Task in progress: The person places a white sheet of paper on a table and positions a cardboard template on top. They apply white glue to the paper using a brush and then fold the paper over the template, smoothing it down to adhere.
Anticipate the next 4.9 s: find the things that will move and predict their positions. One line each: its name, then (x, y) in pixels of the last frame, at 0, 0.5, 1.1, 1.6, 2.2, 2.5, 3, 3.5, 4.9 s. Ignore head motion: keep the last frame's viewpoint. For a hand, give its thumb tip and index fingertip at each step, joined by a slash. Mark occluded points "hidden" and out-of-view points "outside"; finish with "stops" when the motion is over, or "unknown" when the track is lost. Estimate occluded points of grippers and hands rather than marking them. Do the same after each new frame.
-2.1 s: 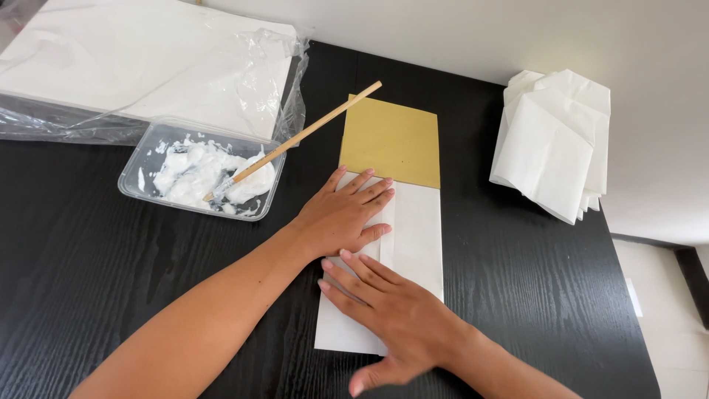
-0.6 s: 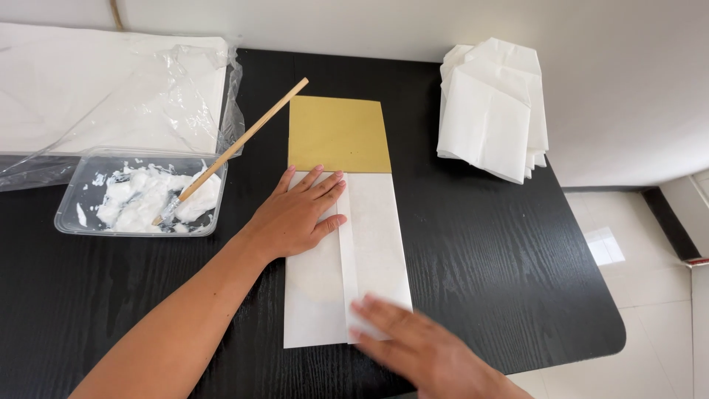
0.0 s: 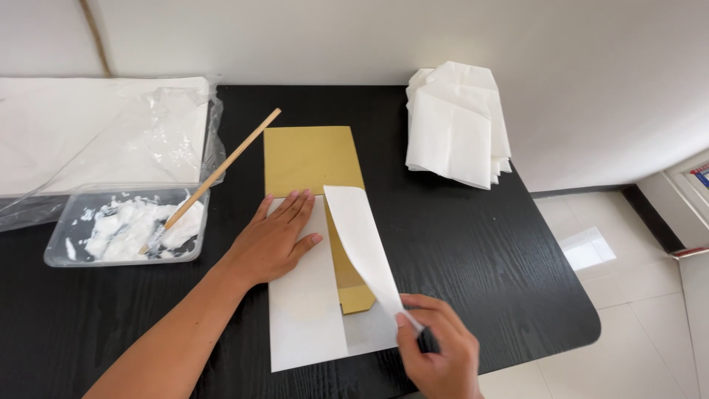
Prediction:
wooden glue brush: (213, 178) (213, 178) (213, 178) (239, 171) (201, 165) (196, 160) (265, 125) (475, 164) (556, 165)
creased white paper sheet: (338, 277) (351, 269) (351, 269) (351, 269) (351, 269) (351, 269) (351, 269) (351, 269) (360, 279)
left hand: (318, 235)/(312, 197) (319, 240)/(321, 206) (348, 249)/(340, 242) (17, 175)/(29, 167) (39, 186)/(47, 207) (49, 188)/(56, 209) (54, 180)/(51, 222) (251, 220)/(240, 233) (418, 206)/(416, 194)
right hand: (403, 316)/(402, 316) (466, 301)/(484, 283) (261, 158)/(266, 162) (246, 144)/(245, 142) (183, 165)/(178, 157) (177, 164)/(167, 155) (266, 103)/(272, 104) (532, 139)/(523, 135) (609, 139)/(587, 148)

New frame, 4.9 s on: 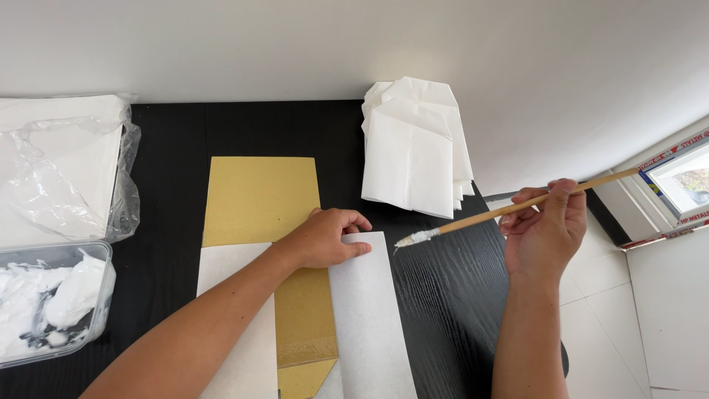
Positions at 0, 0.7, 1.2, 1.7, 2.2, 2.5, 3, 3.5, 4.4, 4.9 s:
wooden glue brush: (516, 206) (504, 202) (510, 209) (492, 207) (495, 207) (494, 208) (486, 206) stops
creased white paper sheet: (308, 335) (300, 323) stops
left hand: (370, 249)/(369, 232) (348, 217)/(350, 222) (357, 228)/(357, 238) (357, 225)/(359, 231) stops
right hand: (571, 180)/(548, 188) (541, 182)/(525, 190) (552, 193)/(533, 195) (530, 192)/(514, 199) (535, 202)/(520, 196) (534, 204)/(521, 197) (526, 199)/(512, 195) (520, 196)/(507, 193) (524, 195)/(508, 193) (515, 189)/(501, 191)

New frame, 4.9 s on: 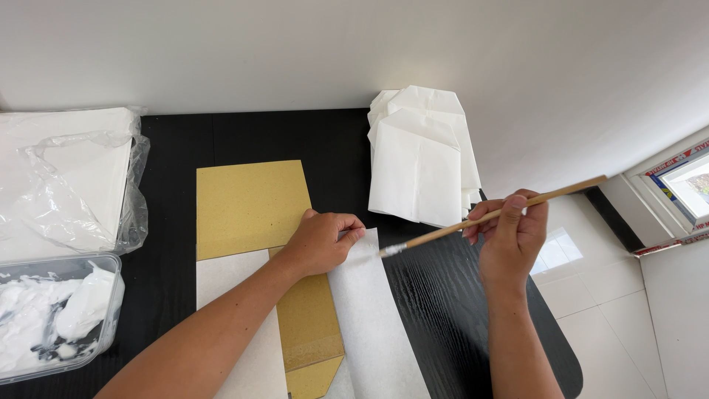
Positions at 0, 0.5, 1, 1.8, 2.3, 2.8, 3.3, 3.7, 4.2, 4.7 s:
wooden glue brush: (491, 217) (495, 214) (494, 213) (506, 217) (514, 217) (513, 218) (510, 219) (499, 216) (480, 221) (530, 331)
left hand: (361, 232)/(363, 238) (362, 232)/(364, 238) (361, 232)/(364, 239) (361, 232)/(364, 239) (362, 232)/(363, 238) (362, 233)/(363, 239) (363, 232)/(364, 238) (362, 232)/(365, 239) (363, 234)/(364, 240) (363, 257)/(367, 240)
right hand: (525, 197)/(511, 200) (528, 197)/(519, 197) (523, 198)/(516, 201) (537, 204)/(526, 203) (544, 208)/(533, 207) (545, 212)/(532, 208) (536, 211)/(525, 209) (521, 207)/(511, 206) (503, 201)/(493, 207) (519, 327)/(525, 327)

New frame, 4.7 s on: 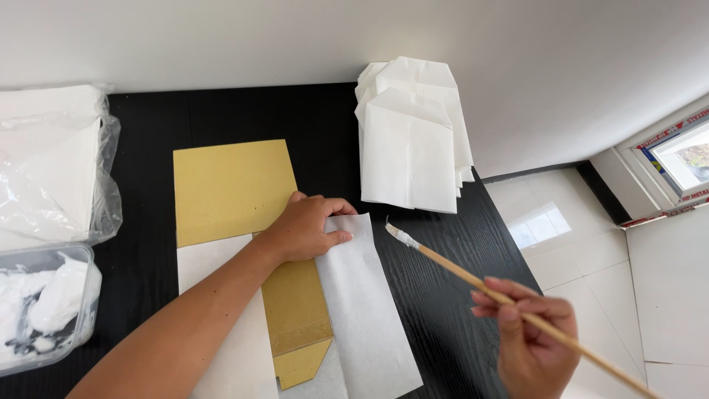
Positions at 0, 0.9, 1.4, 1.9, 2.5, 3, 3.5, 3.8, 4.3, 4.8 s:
wooden glue brush: (518, 309) (476, 327) (484, 324) (511, 340) (511, 351) (558, 228) (438, 134) (445, 96) (418, 43) (482, 129)
creased white paper sheet: (297, 321) (297, 320) (296, 320) (297, 320) (296, 319) (296, 318) (298, 320) (296, 306) (292, 299) (296, 310)
folded white paper bag: (409, 147) (409, 147) (409, 147) (409, 147) (409, 147) (409, 147) (434, 202) (433, 158) (432, 108) (448, 154)
right hand: (508, 306)/(514, 306) (452, 318)/(455, 318) (446, 307)/(449, 304) (465, 318)/(471, 318) (463, 329)/(465, 325) (532, 242)/(528, 239) (432, 148)/(433, 145) (434, 108)/(433, 105) (411, 60)/(419, 60) (444, 135)/(467, 137)

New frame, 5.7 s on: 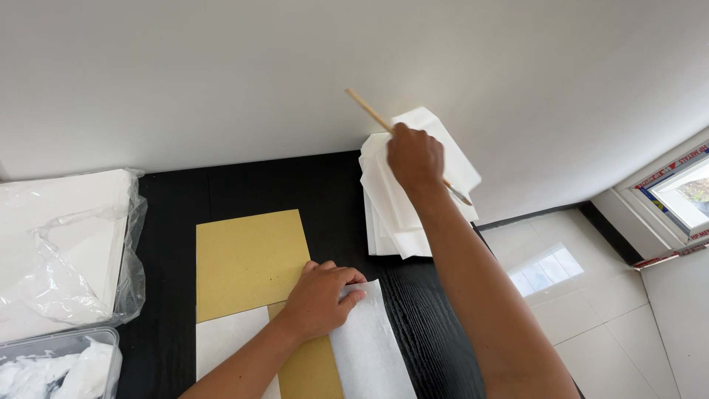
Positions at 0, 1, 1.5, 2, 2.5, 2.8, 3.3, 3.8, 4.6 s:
wooden glue brush: (409, 146) (609, 245) (540, 376) outside outside outside outside outside outside
creased white paper sheet: (308, 370) (311, 387) (308, 398) stops
right hand: (401, 142)/(402, 148) (622, 220)/(597, 252) (520, 371)/(518, 361) (493, 379)/(496, 386) outside outside outside outside outside

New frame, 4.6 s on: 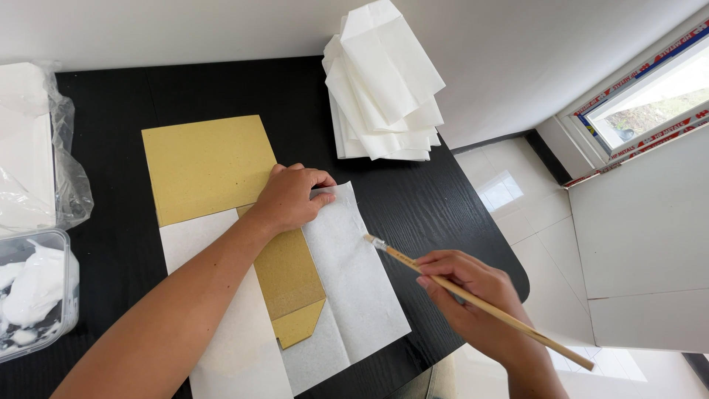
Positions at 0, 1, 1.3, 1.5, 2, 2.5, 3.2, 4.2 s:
wooden glue brush: (474, 299) (505, 334) (495, 324) (484, 341) (510, 370) (500, 363) outside outside
right hand: (423, 282)/(421, 280) (444, 318)/(442, 318) (441, 299)/(433, 295) (421, 310)/(427, 310) (437, 334)/(443, 341) (432, 329)/(440, 334) (462, 388)/(467, 388) (461, 386)/(452, 386)

